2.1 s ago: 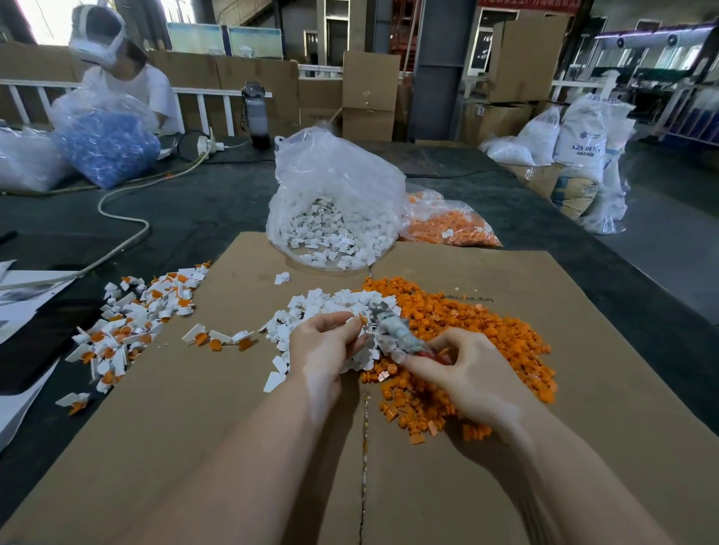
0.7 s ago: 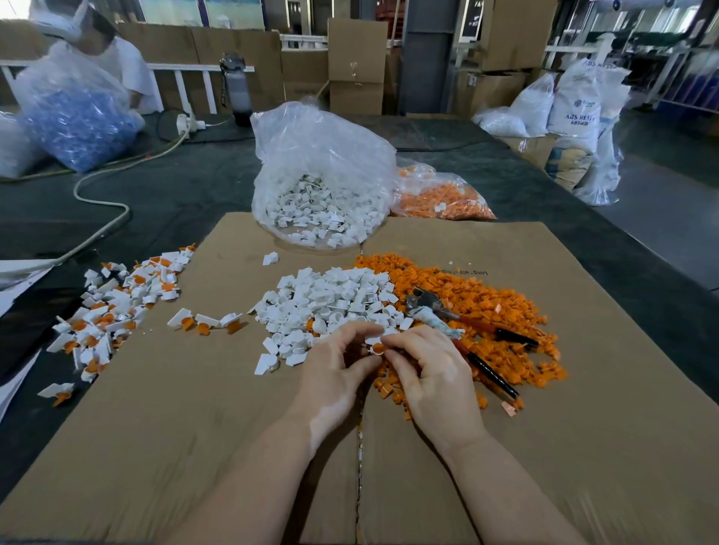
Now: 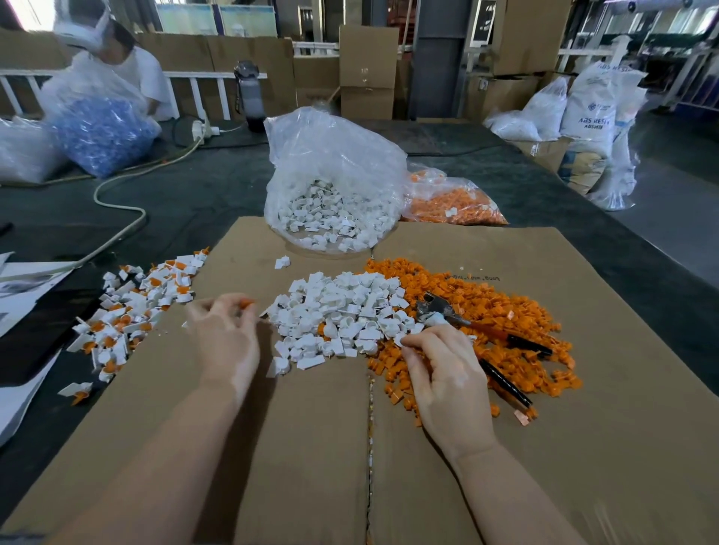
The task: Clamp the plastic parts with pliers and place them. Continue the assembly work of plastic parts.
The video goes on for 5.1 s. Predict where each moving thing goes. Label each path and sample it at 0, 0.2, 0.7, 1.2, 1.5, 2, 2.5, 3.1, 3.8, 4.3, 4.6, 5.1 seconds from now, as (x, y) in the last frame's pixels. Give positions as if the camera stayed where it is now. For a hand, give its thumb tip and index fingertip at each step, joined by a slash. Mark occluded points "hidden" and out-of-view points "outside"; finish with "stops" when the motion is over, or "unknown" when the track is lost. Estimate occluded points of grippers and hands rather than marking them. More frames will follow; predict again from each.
small white plastic part: hidden hidden hidden hidden hidden hidden hidden hidden (367, 330) (374, 331) (373, 332) (381, 341)
left hand: (252, 299)/(255, 297) (231, 306)/(233, 302) (324, 333)/(336, 329) (379, 352)/(376, 342) (434, 413)/(424, 375) (386, 342)/(390, 334) (381, 328)/(388, 324) (383, 333)/(379, 315) (379, 322)/(374, 305) (382, 327)/(377, 313) (390, 327)/(379, 318) (390, 343)/(389, 329)
right hand: (409, 347)/(406, 342) (409, 349)/(406, 348) (377, 369)/(382, 353) (404, 337)/(402, 337) (423, 332)/(415, 334) (414, 347)/(402, 336) (406, 353)/(405, 334) (416, 347)/(413, 335) (419, 344)/(415, 335) (416, 340)/(415, 339) (415, 340)/(415, 339) (414, 340)/(417, 345)

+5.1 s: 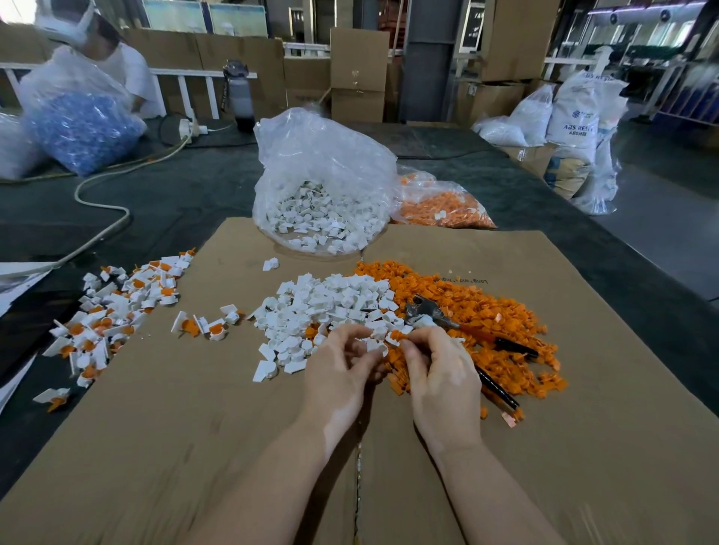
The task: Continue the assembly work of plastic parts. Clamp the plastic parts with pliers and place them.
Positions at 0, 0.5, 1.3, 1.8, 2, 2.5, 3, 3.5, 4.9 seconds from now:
pliers with taped jaw and red-black handles: (453, 330) (453, 330) (453, 330) (453, 330) (453, 330) (445, 333) (413, 305) (397, 315) (449, 327)
small white plastic part: (370, 344) (363, 342) (364, 343) (368, 349) (365, 345) (369, 339) (345, 296) (339, 291) (372, 350)
small orange plastic part: (397, 335) (383, 350) (378, 350) (378, 351) (378, 350) (379, 347) hidden hidden (376, 357)
left hand: (379, 346)/(379, 332) (364, 343)/(376, 329) (361, 345)/(375, 330) (363, 348)/(379, 336) (374, 347)/(379, 337) (375, 339)/(375, 332) (358, 294)/(356, 288) (349, 291)/(349, 284) (388, 363)/(387, 333)
right hand: (404, 343)/(406, 348) (386, 357)/(398, 370) (378, 357)/(381, 347) (381, 359)/(376, 340) (379, 358)/(375, 338) (444, 346)/(466, 333) (403, 313)/(420, 338) (387, 328)/(400, 339) (389, 359)/(386, 353)

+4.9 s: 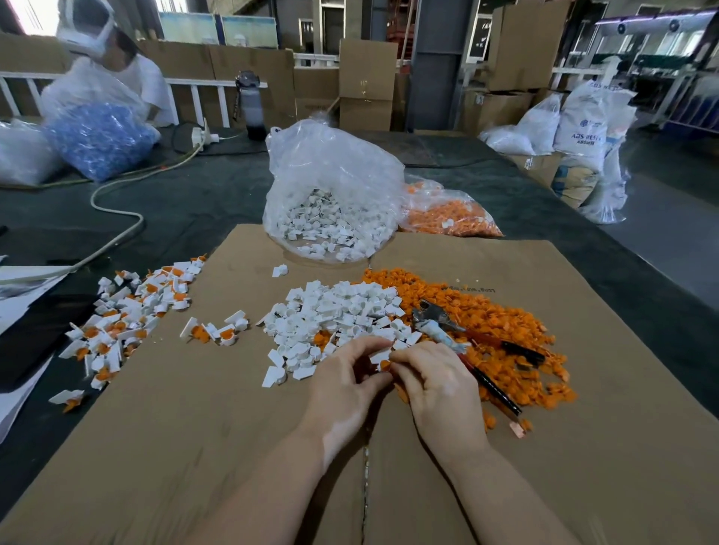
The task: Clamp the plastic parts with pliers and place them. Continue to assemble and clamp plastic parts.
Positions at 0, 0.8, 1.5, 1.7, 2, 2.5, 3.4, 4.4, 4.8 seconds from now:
small white plastic part: (380, 357) (226, 323) hidden hidden hidden hidden hidden hidden hidden
small orange plastic part: (384, 364) (229, 317) hidden hidden hidden hidden hidden hidden hidden
small white plastic part: hidden hidden (335, 356) (337, 356) (341, 359) (371, 356) (381, 350) stops
left hand: (395, 371)/(395, 341) (231, 318)/(229, 312) (349, 347)/(349, 330) (352, 354)/(349, 331) (356, 358)/(357, 331) (380, 355)/(381, 351) (382, 355)/(384, 348) stops
right hand: (397, 367)/(394, 361) (404, 355)/(403, 351) (401, 372)/(401, 369) (384, 387)/(396, 374) (387, 385)/(405, 381) (401, 363)/(403, 361) (397, 359)/(407, 372) (391, 363)/(388, 347) (391, 365)/(389, 348)

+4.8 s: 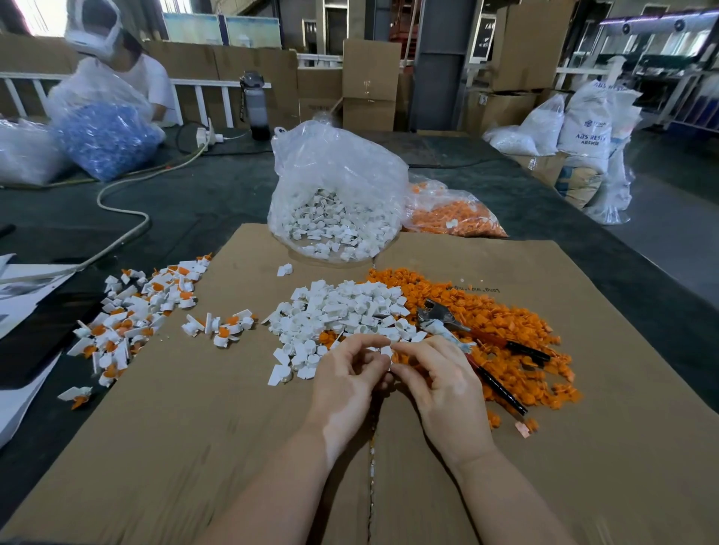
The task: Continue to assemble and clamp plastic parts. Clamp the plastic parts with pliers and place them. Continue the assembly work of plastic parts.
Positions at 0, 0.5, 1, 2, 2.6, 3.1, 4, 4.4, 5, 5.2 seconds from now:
pliers with taped jaw and red-black handles: (463, 335) (463, 335) (463, 335) (416, 321) (400, 338) (444, 334) (461, 339) stops
small white plastic part: (384, 351) (381, 350) (381, 350) (354, 302) (349, 306) (362, 333) (374, 358) (237, 322) hidden hidden
small orange plastic part: (395, 357) (394, 354) (394, 353) hidden hidden hidden hidden (245, 316) hidden hidden
left hand: (388, 356)/(393, 343) (389, 355)/(391, 341) (391, 353)/(392, 341) (371, 303)/(366, 295) (355, 307)/(350, 300) (365, 333)/(369, 319) (385, 369)/(388, 342) (248, 313)/(252, 305) (322, 357)/(317, 347) (328, 360)/(323, 347)
right hand: (396, 364)/(395, 347) (396, 363)/(396, 340) (395, 358)/(395, 344) (407, 329)/(418, 356) (393, 350)/(408, 361) (429, 340)/(453, 325) (384, 363)/(384, 360) (395, 354)/(394, 351) (380, 381)/(371, 372) (381, 382)/(376, 376)

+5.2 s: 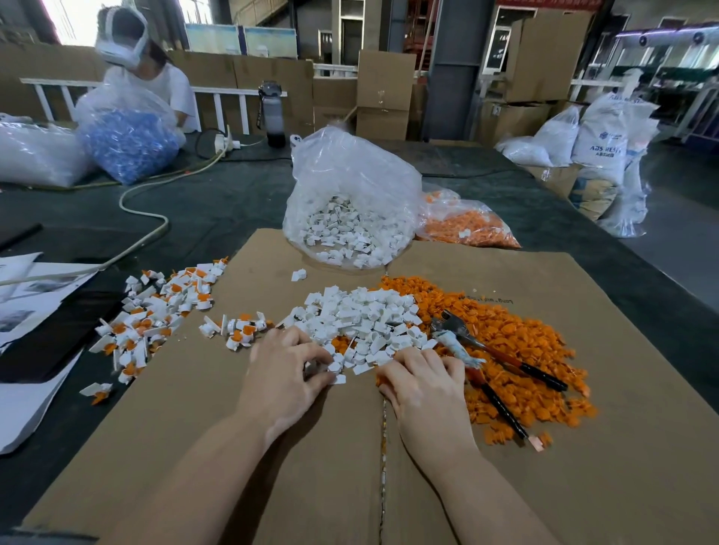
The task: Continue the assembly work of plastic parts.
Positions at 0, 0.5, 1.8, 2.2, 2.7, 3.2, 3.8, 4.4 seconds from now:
pliers with taped jaw and red-black handles: (472, 351) (472, 351) (472, 351) (472, 351) (472, 351) (472, 351) (472, 351) (460, 343)
small white plastic part: (322, 365) (388, 358) (388, 357) (383, 357) (385, 361) (381, 358) (384, 362) (381, 350)
left hand: (341, 365)/(336, 353) (393, 368)/(399, 349) (395, 362)/(392, 365) (387, 369)/(392, 349) (388, 371)/(397, 351) (382, 366)/(393, 345) (385, 373)/(397, 353) (386, 356)/(387, 343)
right hand: (393, 389)/(389, 384) (407, 374)/(400, 365) (410, 367)/(407, 359) (408, 361)/(408, 364) (404, 371)/(416, 380) (395, 369)/(400, 353) (395, 370)/(393, 353) (443, 351)/(459, 323)

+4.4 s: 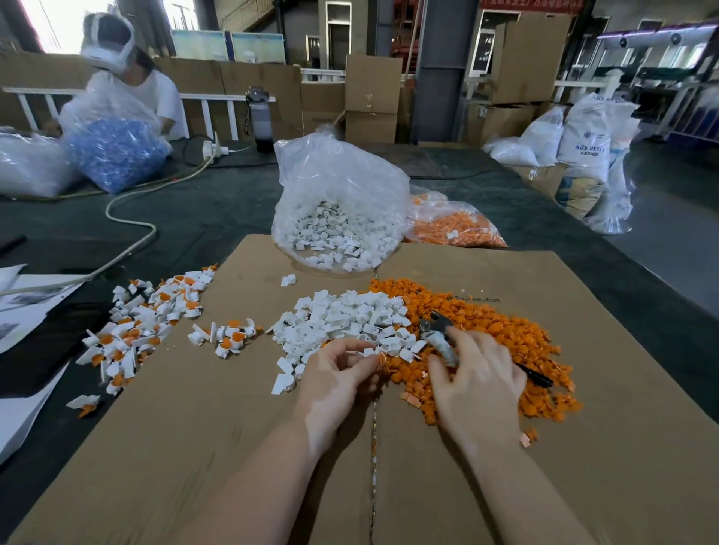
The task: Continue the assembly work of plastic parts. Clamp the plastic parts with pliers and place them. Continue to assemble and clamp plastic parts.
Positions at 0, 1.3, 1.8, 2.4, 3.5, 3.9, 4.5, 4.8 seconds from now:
pliers with taped jaw and red-black handles: (446, 343) (400, 342) (415, 343) (459, 345) stops
small white plastic part: (370, 353) (355, 314) (358, 327) (372, 351) (377, 360) (272, 328) hidden hidden
small orange plastic part: (381, 358) hidden hidden hidden (379, 368) (273, 325) hidden hidden
left hand: (375, 358)/(375, 345) (356, 317)/(354, 313) (360, 326)/(358, 321) (367, 354)/(375, 337) (380, 376)/(381, 353) (279, 328)/(284, 317) (309, 339)/(315, 330) (363, 337)/(367, 322)
right hand: (431, 351)/(446, 323) (394, 347)/(405, 372) (403, 347)/(422, 355) (411, 363)/(405, 346) (395, 371)/(391, 365) (399, 369)/(394, 362) (390, 382)/(384, 371) (383, 387)/(379, 379)

